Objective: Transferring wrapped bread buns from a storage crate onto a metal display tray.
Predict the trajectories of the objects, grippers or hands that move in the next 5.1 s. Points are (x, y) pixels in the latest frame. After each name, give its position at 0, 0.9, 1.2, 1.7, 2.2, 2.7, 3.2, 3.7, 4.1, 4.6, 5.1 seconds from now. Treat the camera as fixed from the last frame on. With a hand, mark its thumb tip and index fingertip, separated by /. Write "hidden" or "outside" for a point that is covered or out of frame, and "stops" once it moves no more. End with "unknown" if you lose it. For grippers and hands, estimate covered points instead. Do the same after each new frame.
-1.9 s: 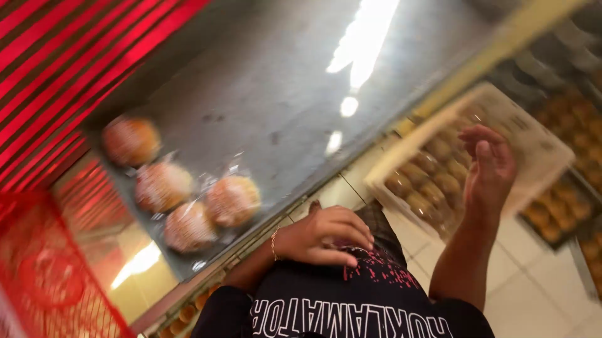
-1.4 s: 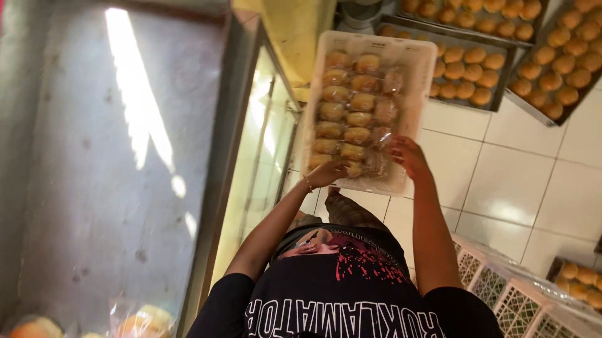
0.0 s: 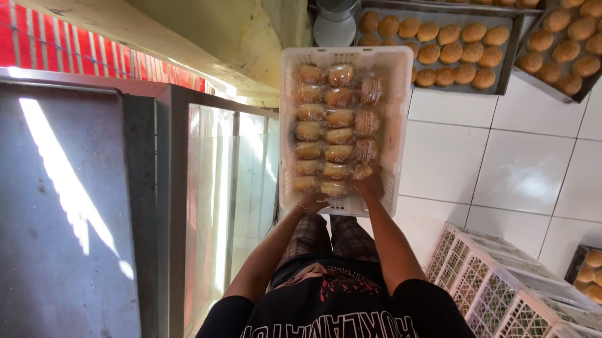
wrapped bread bun: (362, 173) (240, 305) outside outside outside outside outside outside stops
wrapped bread bun: (366, 150) (366, 150) (366, 150) (366, 150) (366, 150) (366, 150) (366, 150) (366, 150) (366, 150) (366, 150) (361, 186)
left hand: (330, 205)/(329, 197) (199, 317)/(212, 280) outside outside outside outside outside outside outside (336, 228)/(343, 215) (322, 194)/(322, 188)
right hand: (348, 182)/(375, 171) (262, 281)/(257, 236) outside outside outside outside outside outside (386, 215)/(370, 197) (383, 190)/(374, 194) (369, 182)/(364, 182)

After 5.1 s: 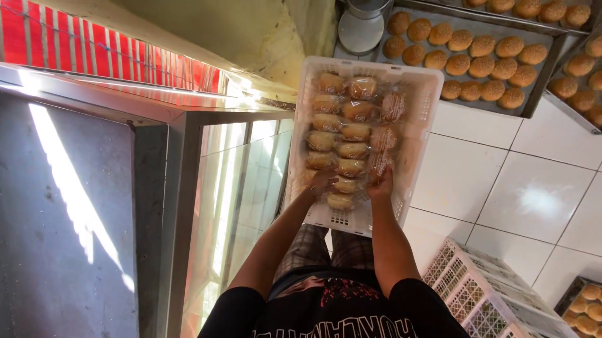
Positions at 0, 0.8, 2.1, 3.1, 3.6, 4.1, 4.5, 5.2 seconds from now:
wrapped bread bun: (379, 167) (347, 181) outside outside outside outside outside hidden
left hand: (338, 171)/(339, 166) (330, 165)/(337, 157) outside outside outside outside (362, 212)/(366, 193) (379, 217)/(380, 209)
right hand: (388, 164)/(383, 163) (363, 182)/(361, 170) outside (12, 297)/outside outside (192, 194)/(179, 165) (470, 143)/(466, 129) (415, 162)/(415, 167)

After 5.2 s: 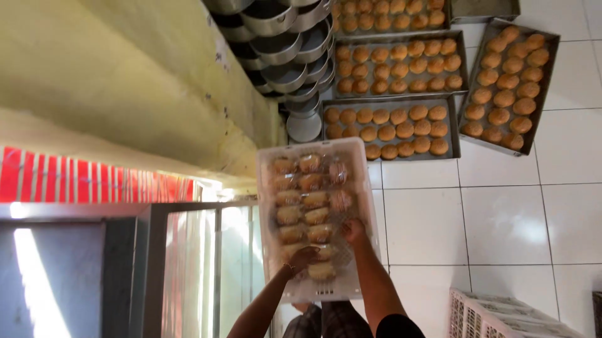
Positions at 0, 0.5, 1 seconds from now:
wrapped bread bun: (340, 202) (345, 196) (292, 232)
left hand: (324, 257)/(326, 250) (319, 209)/(325, 208) (291, 200)/(290, 187)
right hand: (346, 203)/(347, 207) (351, 202)/(355, 201) (325, 216)/(325, 213)

